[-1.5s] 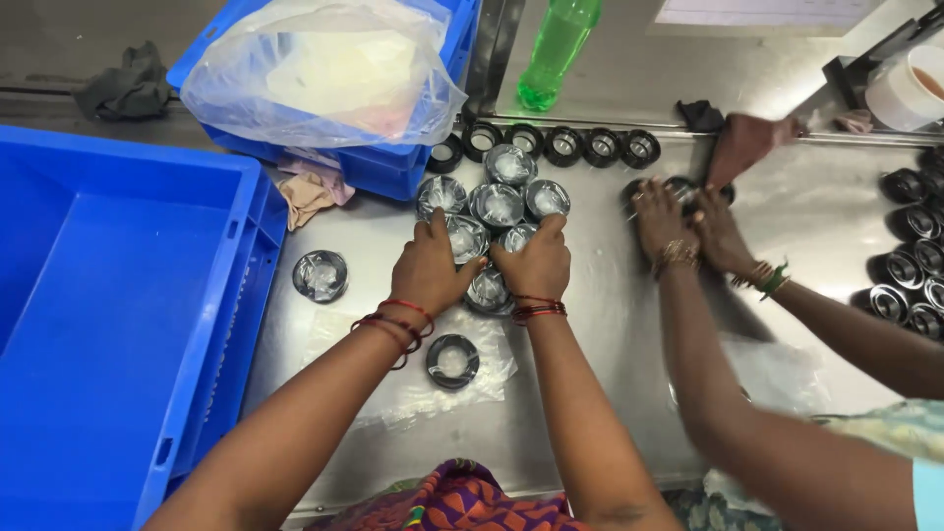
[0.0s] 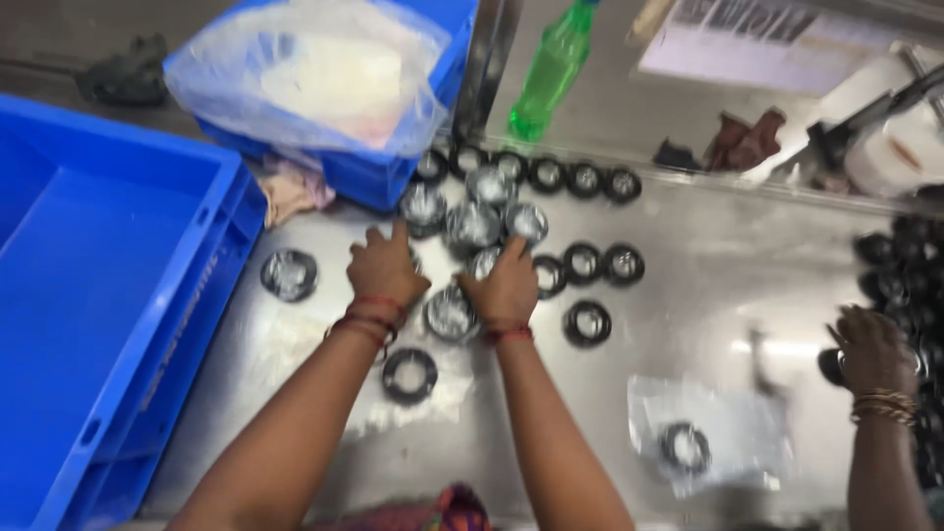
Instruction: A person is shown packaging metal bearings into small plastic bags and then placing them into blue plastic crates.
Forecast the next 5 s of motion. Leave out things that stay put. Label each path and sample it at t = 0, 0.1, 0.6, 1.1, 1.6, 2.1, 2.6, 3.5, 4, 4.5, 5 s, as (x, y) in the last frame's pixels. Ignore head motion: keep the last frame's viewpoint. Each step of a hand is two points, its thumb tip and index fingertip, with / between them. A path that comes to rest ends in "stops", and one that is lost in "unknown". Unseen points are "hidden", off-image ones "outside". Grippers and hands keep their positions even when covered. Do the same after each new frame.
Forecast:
stack of bagged bearings: (406, 263) (403, 266) (384, 286) (360, 313) outside outside (12, 442) outside outside outside outside
stack of bagged bearings: (488, 265) (488, 266) (513, 340) (453, 326) outside (67, 428) (105, 445) outside outside outside (11, 411)
left hand: (427, 287)/(404, 235) (417, 286)/(408, 245) (401, 304)/(403, 264) (392, 343)/(392, 297) outside (72, 371)/(95, 383) (124, 376)/(156, 392) (18, 357)/(29, 370) (5, 358)/(29, 366) outside/(66, 373) outside/(35, 394)
right hand: (459, 279)/(513, 244) (457, 278)/(509, 246) (495, 354)/(519, 310) (424, 365)/(449, 309) outside/(27, 305) (92, 355)/(86, 373) (89, 394)/(153, 389) outside/(50, 357) outside/(42, 372) outside (503, 251)/(538, 199)

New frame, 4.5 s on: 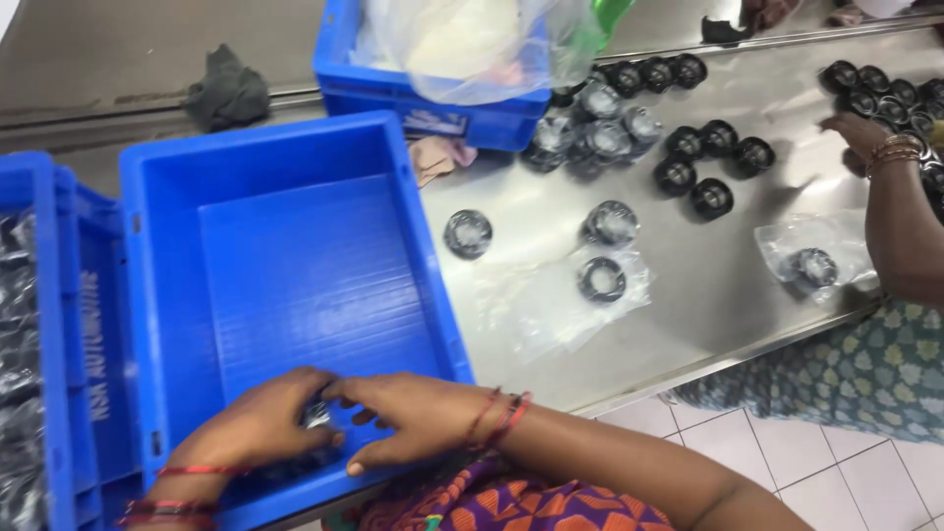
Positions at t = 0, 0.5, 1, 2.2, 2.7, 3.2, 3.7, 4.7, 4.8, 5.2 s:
stack of bagged bearings: (273, 466) (250, 455) (228, 445) stops
stack of bagged bearings: (314, 435) (299, 425) (276, 428) stops
stack of bagged bearings: (602, 145) (602, 145) (602, 145) (609, 170) (429, 299) (356, 392) (344, 407) (330, 436) (334, 439) (326, 444)
stack of bagged bearings: (640, 128) (633, 127) (617, 127) (664, 163) (498, 276) (412, 372) (398, 389) (397, 383) (402, 385) (371, 431)
bagged black bearing: (468, 233) (468, 233) (468, 233) (468, 233) (468, 233) (468, 233) (468, 233) (468, 224) (469, 244) (402, 381)
left hand: (333, 440)/(342, 375) (318, 437)/(315, 403) (555, 229)/(553, 199) (635, 184)/(590, 145) (384, 249)/(429, 250) (342, 343)/(367, 341) (413, 417)/(383, 381) (416, 419)/(392, 372) (417, 418)/(393, 372) (415, 418)/(416, 369)
right hand: (355, 470)/(331, 393) (624, 160)/(645, 103) (604, 161)/(617, 116) (652, 194)/(643, 144) (472, 320)/(479, 236) (396, 368)/(403, 337) (402, 327)/(405, 336) (461, 245)/(462, 211) (456, 265)/(444, 219) (441, 400)/(409, 375)

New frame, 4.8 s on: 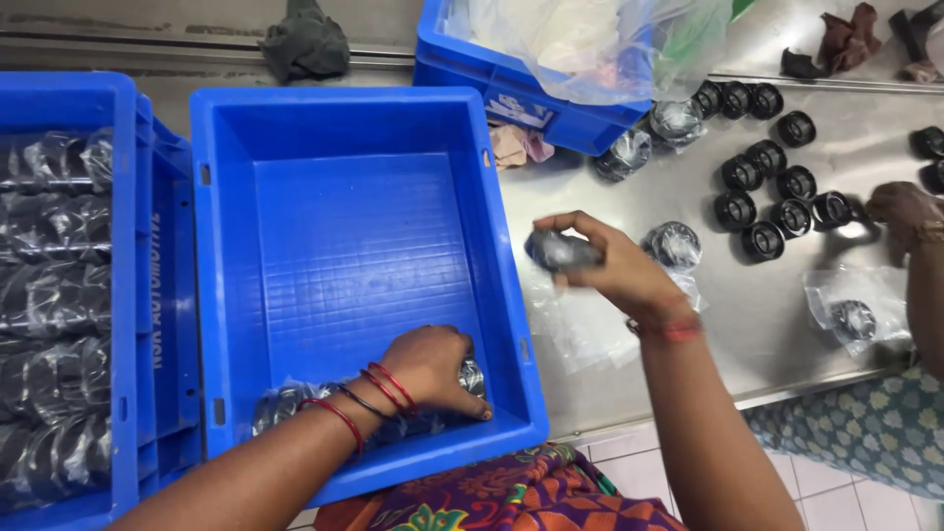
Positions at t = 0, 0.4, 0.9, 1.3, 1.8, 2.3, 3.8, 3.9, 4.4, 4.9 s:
stack of bagged bearings: (395, 425) (388, 428) (408, 399) stops
stack of bagged bearings: (466, 381) (434, 422) (455, 390) stops
stack of bagged bearings: (622, 153) (622, 153) (622, 153) (629, 146) (575, 134) hidden hidden (599, 173) (499, 237) (338, 305)
stack of bagged bearings: (676, 121) (676, 121) (676, 121) (650, 109) (661, 113) (686, 178) (664, 179) (659, 180) (610, 235) (379, 299)
bagged black bearing: (562, 251) (473, 378) (492, 383) stops
left hand: (482, 417)/(455, 365) (481, 416)/(481, 366) (591, 290)/(578, 265) (654, 204)/(666, 165) (621, 153)/(618, 139) (664, 239)/(680, 181) (640, 210)/(637, 177) (636, 206)/(617, 172) (578, 273)/(535, 215) (297, 242)/(331, 268)
right hand: (554, 272)/(540, 221) (515, 404)/(484, 374) (689, 171)/(700, 135) (629, 135)/(664, 85) (638, 136)/(684, 93) (670, 198)/(694, 155) (653, 203)/(659, 158) (654, 202)/(659, 156) (593, 285)/(582, 196) (387, 251)/(362, 266)

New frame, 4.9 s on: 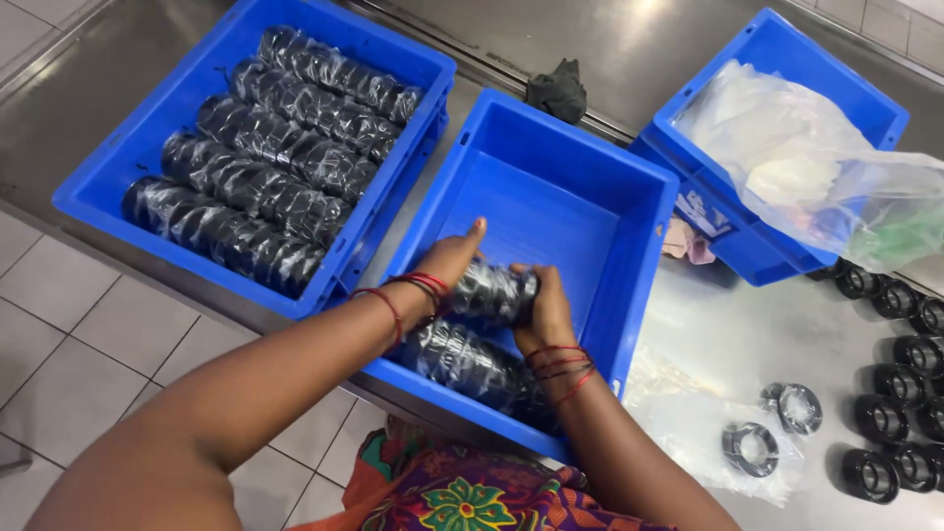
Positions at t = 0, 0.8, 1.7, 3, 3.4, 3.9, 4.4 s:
stack of bagged bearings: (469, 289) (438, 307) (423, 303) (435, 311) (442, 304) (461, 307) (458, 312)
stack of bagged bearings: (512, 296) (475, 313) (480, 298) (468, 308) (477, 310) (491, 315) (493, 315)
bagged black bearings: (795, 407) (795, 407) (795, 407) (758, 432) (596, 340) (521, 320) (518, 319)
bagged black bearing: (751, 448) (751, 448) (751, 448) (756, 440) (589, 348) (529, 325) hidden
left hand: (483, 222)/(488, 256) (493, 279)/(472, 278) (484, 323)/(501, 291) (523, 267)/(485, 289) (530, 257)/(508, 301) (563, 262)/(550, 279) (540, 286)/(525, 289)
right hand: (541, 264)/(515, 265) (524, 268)/(505, 270) (716, 396)/(697, 368) (735, 455)/(743, 411) (587, 376)/(581, 319) (522, 295)/(536, 272) (509, 351)/(546, 290)

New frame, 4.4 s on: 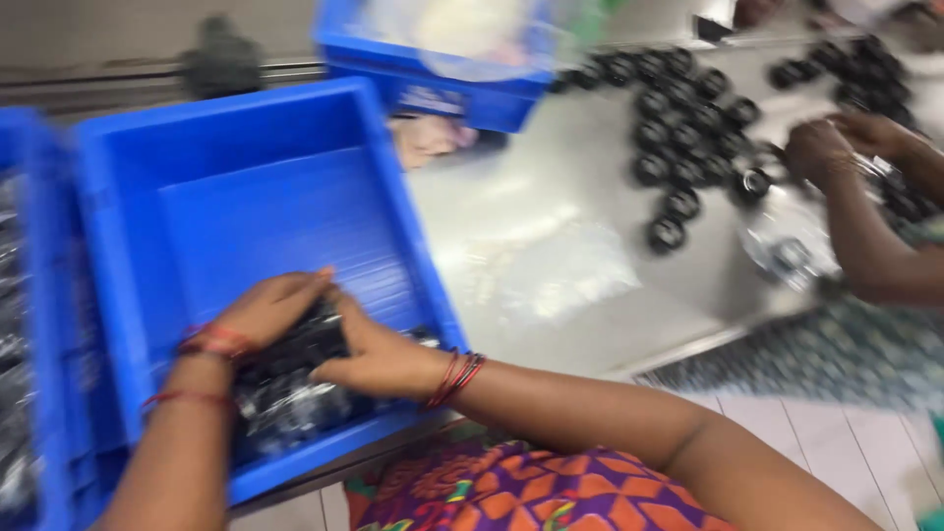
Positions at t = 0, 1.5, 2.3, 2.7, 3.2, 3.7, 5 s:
stack of bagged bearings: (263, 369) (282, 348) stops
stack of bagged bearings: (302, 342) (270, 353) stops
black metal bearing: (665, 233) (669, 238) (683, 264) (644, 263) (620, 253) (609, 246) (615, 247)
small clear plastic bag: hidden (611, 263) (614, 268) (615, 272) (614, 276) (603, 281) (627, 266)
left hand: (324, 282)/(324, 288) (622, 264)/(619, 262) (623, 266)/(620, 261) (623, 263)/(621, 257) (596, 255)/(595, 252) (585, 261)/(583, 259) (613, 236)/(617, 226)
right hand: (323, 373)/(324, 286) (659, 259)/(673, 208) (696, 283)/(677, 237) (665, 264)/(639, 243) (636, 269)/(630, 255) (631, 259)/(628, 246) (621, 262)/(621, 235)

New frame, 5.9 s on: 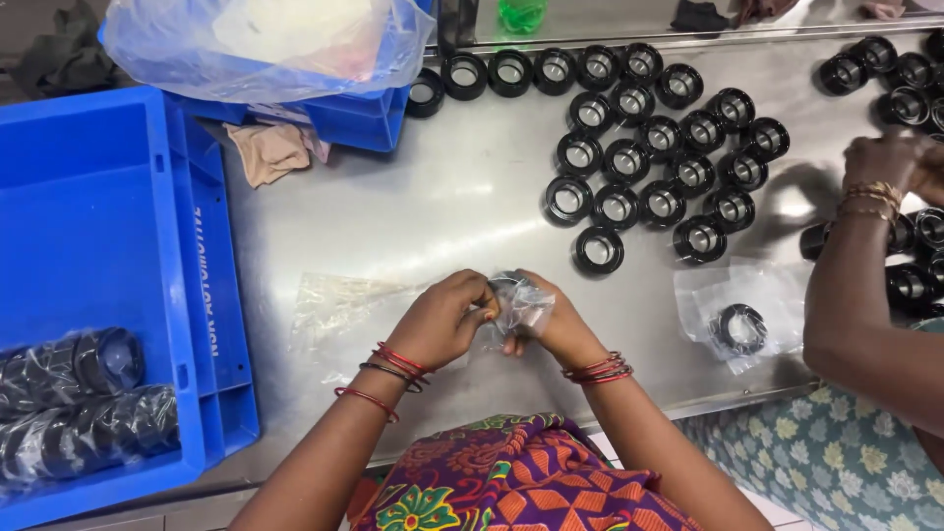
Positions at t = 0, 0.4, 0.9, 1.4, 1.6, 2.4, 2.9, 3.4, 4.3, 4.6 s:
black metal bearing: (513, 299) (522, 315) (490, 227) stops
black metal bearing: (597, 249) (597, 249) (597, 249) (597, 249) (597, 249) (573, 274) (495, 306) (491, 292) (502, 290) (505, 228)
small clear plastic bag: (519, 311) (519, 321) (490, 227) stops
small clear plastic bag: hidden hidden (477, 311) (486, 325) (489, 329) (490, 326) (481, 327) (487, 325) (508, 301) (511, 228)
left hand: (488, 318)/(487, 308) (494, 335)/(496, 324) (477, 296)/(470, 295) (493, 329)/(480, 306) (489, 327)/(484, 307) (487, 316)/(486, 313) (476, 307)/(473, 304) (487, 288)/(486, 285) (488, 303)/(488, 294) (448, 305)/(440, 274)
right hand: (511, 304)/(506, 292) (519, 308)/(513, 307) (543, 286)/(528, 259) (494, 314)/(497, 320) (491, 317)/(499, 324) (558, 294)/(595, 237) (515, 329)/(512, 304) (514, 316)/(528, 266) (517, 300)/(508, 283) (505, 241)/(512, 228)

